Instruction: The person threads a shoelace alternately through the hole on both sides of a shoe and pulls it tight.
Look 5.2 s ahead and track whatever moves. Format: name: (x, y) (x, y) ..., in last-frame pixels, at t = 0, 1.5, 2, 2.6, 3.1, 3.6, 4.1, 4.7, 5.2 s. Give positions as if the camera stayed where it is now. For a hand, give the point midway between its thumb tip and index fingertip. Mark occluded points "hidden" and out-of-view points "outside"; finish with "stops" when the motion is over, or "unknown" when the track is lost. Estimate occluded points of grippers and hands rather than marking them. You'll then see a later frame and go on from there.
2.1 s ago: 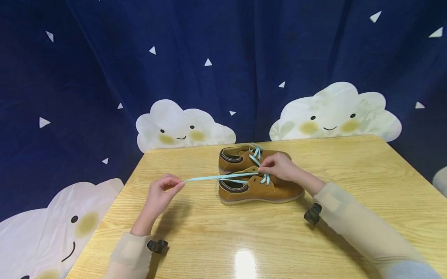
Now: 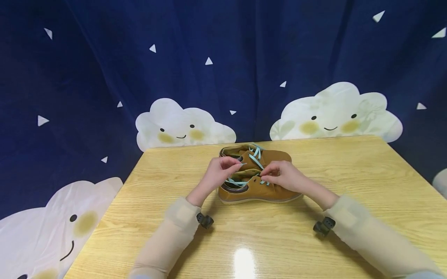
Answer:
light blue shoelace: (237, 183) (261, 183) (255, 182) (256, 182) (264, 182) (266, 183) stops
left hand: (242, 165) (252, 180) stops
right hand: (263, 178) (265, 179) (260, 185) (262, 184) (273, 188) (287, 190) (304, 195) (325, 200) (317, 200)

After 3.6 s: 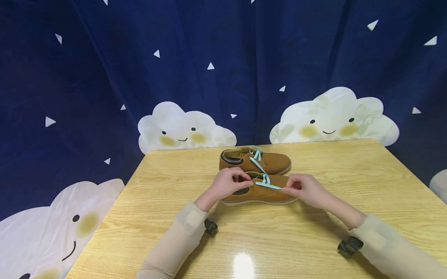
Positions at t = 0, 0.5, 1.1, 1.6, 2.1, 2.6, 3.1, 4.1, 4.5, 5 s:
light blue shoelace: (266, 184) (267, 185) (268, 185) (267, 185) (261, 188) (261, 189) (260, 187) (248, 180) (248, 179) (241, 184)
left hand: (254, 183) (253, 185) (253, 185) (251, 184) (249, 185) (249, 185) (235, 178) (212, 164) (215, 155) (230, 164)
right hand: (287, 191) (303, 196) (323, 200) (316, 200) (311, 199) (303, 192) (286, 177) (260, 174) stops

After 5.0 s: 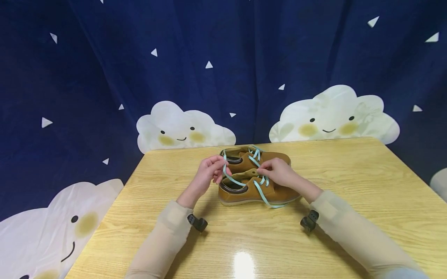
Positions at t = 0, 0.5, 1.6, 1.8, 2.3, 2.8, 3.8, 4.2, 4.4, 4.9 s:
light blue shoelace: (240, 184) (258, 186) (259, 187) (259, 187) (258, 187) (258, 187) (263, 178) stops
left hand: (229, 163) (242, 176) (249, 179) (251, 178) (252, 177) (252, 177) (250, 172) stops
right hand: (259, 172) (259, 172) (259, 173) (259, 173) (260, 171) (257, 170) (267, 167) (278, 164) (287, 161) (306, 156)

